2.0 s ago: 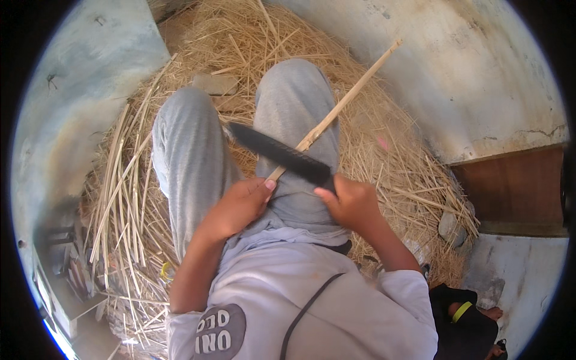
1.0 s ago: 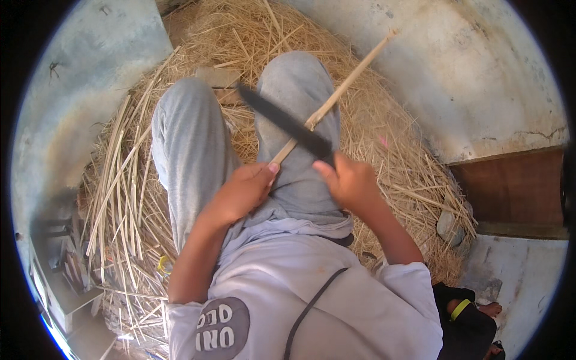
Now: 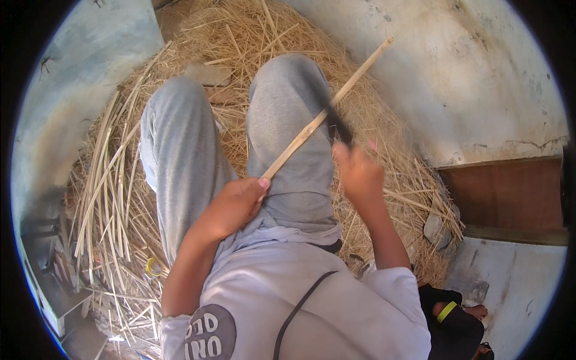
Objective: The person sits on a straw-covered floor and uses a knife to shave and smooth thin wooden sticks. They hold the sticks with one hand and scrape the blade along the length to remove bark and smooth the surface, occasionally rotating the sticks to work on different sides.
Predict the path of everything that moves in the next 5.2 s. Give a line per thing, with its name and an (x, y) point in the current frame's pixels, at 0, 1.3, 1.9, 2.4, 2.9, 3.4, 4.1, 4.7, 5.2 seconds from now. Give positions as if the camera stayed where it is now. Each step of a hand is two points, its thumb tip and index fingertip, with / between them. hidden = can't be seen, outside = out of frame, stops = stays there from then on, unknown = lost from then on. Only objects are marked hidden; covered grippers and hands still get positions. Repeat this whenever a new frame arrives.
long thin bamboo stick: (322, 116) (322, 138) (322, 135) (326, 125) (335, 129) (337, 123) (344, 129) (339, 131) (243, 68)
large black knife: (333, 119) (382, 105) (406, 89) (410, 86) (363, 102) (419, 64) (432, 101) (436, 120) (386, 100)
left hand: (268, 183)/(257, 207) (247, 206)/(237, 232) (250, 204)/(245, 230) (248, 203)/(242, 229) (254, 202)/(245, 230) (265, 191)/(258, 217) (265, 199)/(260, 224) (263, 201)/(252, 217) (205, 121)/(216, 150)
right hand: (321, 168)/(346, 175) (367, 135)/(378, 143) (388, 104)/(391, 122) (390, 117)/(389, 134) (362, 139)/(372, 144) (392, 95)/(380, 114) (412, 112)/(402, 124) (419, 132)/(412, 142) (399, 138)/(386, 149)

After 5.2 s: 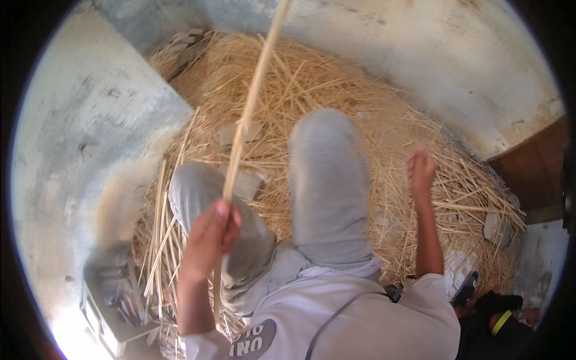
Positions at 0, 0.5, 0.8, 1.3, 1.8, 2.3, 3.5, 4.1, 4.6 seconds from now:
long thin bamboo stick: (237, 151) (205, 152) (214, 144) (221, 125) (225, 121) (237, 149) (241, 138) (249, 139) (255, 144)
large black knife: (389, 119) (299, 139) (245, 155) stops
blue utility knife: hidden (308, 179) (308, 179) (305, 157) (284, 148) (211, 121) (235, 111) (278, 41) (313, 20)
left hand: (221, 203)/(237, 221) (206, 152)/(217, 154) (209, 160)/(221, 163) (216, 162)/(228, 163) (218, 149)/(235, 152) (238, 174)/(244, 188) (236, 183)/(245, 195) (244, 195)/(247, 206) (238, 207)/(239, 216)
right hand: (421, 145)/(412, 161) (296, 108)/(313, 111) (309, 168)/(319, 168) (314, 163)/(319, 162) (294, 36)/(300, 39) (260, 117)/(274, 108) (261, 125)/(275, 115) (278, 61)/(296, 59) (307, 29)/(319, 35)

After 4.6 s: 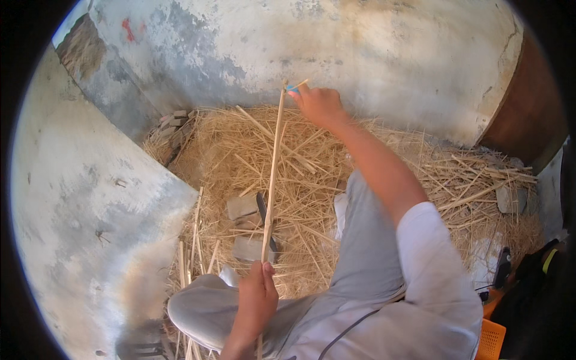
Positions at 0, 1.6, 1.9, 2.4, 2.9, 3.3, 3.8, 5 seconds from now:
long thin bamboo stick: (270, 209) (281, 211) (271, 204) (248, 211) (251, 217) (276, 213) (269, 216) (295, 163)
blue utility knife: (292, 90) (302, 82) (319, 92) (266, 168) (258, 191) (282, 133) (279, 168) (321, 80)
left hand: (267, 265)/(269, 274) (279, 268)/(280, 278) (272, 275)/(279, 282) (254, 245)/(263, 259) (261, 251)/(269, 268) (277, 265)/(282, 283) (275, 268)/(280, 285) (288, 238)/(298, 251)
right hand: (290, 94)/(301, 95) (300, 84)/(310, 97) (320, 89)/(329, 108) (267, 173)/(281, 169) (261, 192)/(279, 186) (282, 140)/(303, 150) (282, 165)/(301, 168) (302, 70)/(304, 77)

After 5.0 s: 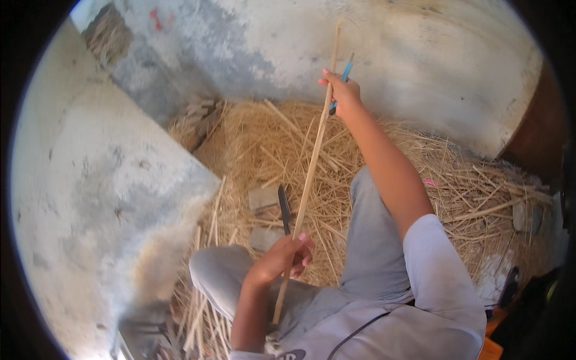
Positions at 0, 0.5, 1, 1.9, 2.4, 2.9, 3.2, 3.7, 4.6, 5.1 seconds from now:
long thin bamboo stick: (314, 160) (296, 152) (250, 166) (265, 181) (271, 173) (273, 164) (269, 170) (214, 143) (234, 224) (234, 236)
blue utility knife: (343, 81) (304, 123) (259, 177) (273, 124) (295, 127) (285, 124) (278, 128) (263, 141) (263, 162) (250, 167)
left hand: (302, 231)/(309, 245) (282, 227)/(287, 246) (257, 223)/(265, 241) (269, 238)/(274, 255) (268, 240)/(272, 259) (254, 228)/(266, 230) (272, 234)/(284, 218) (266, 220)/(262, 217) (238, 213)/(238, 227) (239, 219)/(239, 233)
right hand: (325, 70)/(326, 77) (327, 78)/(329, 91) (260, 183)/(272, 176) (271, 133)/(284, 129) (278, 117)/(293, 134) (264, 130)/(271, 139) (260, 136)/(267, 144) (253, 156)/(255, 158) (261, 170)/(275, 169) (250, 173)/(265, 163)

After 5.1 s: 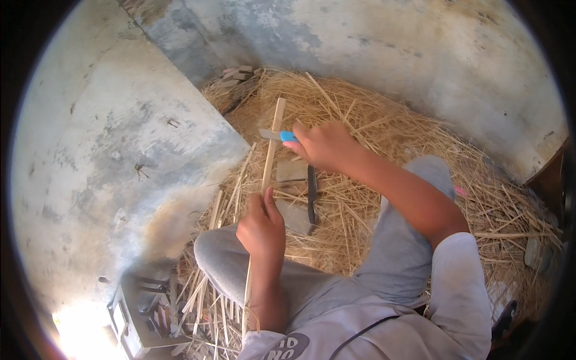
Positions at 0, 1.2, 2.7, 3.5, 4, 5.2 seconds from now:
long thin bamboo stick: (261, 207) (276, 208) (273, 205) (206, 269) (210, 263) (210, 251)
large black knife: (311, 193) (311, 193) (311, 193) (312, 191) (306, 206) (290, 220)
blue utility knife: (289, 137) (299, 143) (307, 140) (361, 183) stops
left hand: (269, 190)/(267, 205) (282, 192)/(282, 202) (276, 186)/(284, 199) (251, 217)/(246, 224) (264, 233)/(259, 237) (263, 230)/(264, 231)
right hand: (288, 143)/(306, 136) (298, 149)/(315, 158) (298, 136)/(323, 146) (315, 211)/(324, 208) (312, 221)/(316, 224) (299, 230)/(308, 231)

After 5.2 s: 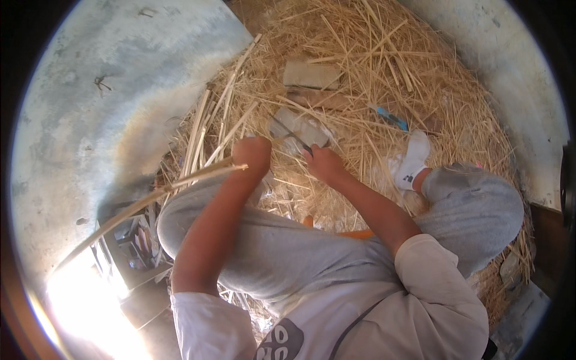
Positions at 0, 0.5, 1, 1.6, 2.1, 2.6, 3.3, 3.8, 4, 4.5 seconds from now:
long thin bamboo stick: (189, 179) (198, 194) (196, 210) (181, 214) (183, 212) (185, 211) (200, 176) (188, 152) (196, 153) (192, 141)
left hand: (260, 151)/(260, 152) (264, 150)/(261, 153) (269, 149)/(265, 159) (271, 148)/(259, 158) (272, 147)/(261, 155) (272, 147)/(261, 159) (265, 151)/(259, 151) (256, 142)/(256, 140) (261, 142)/(262, 139) (273, 134)/(274, 133)

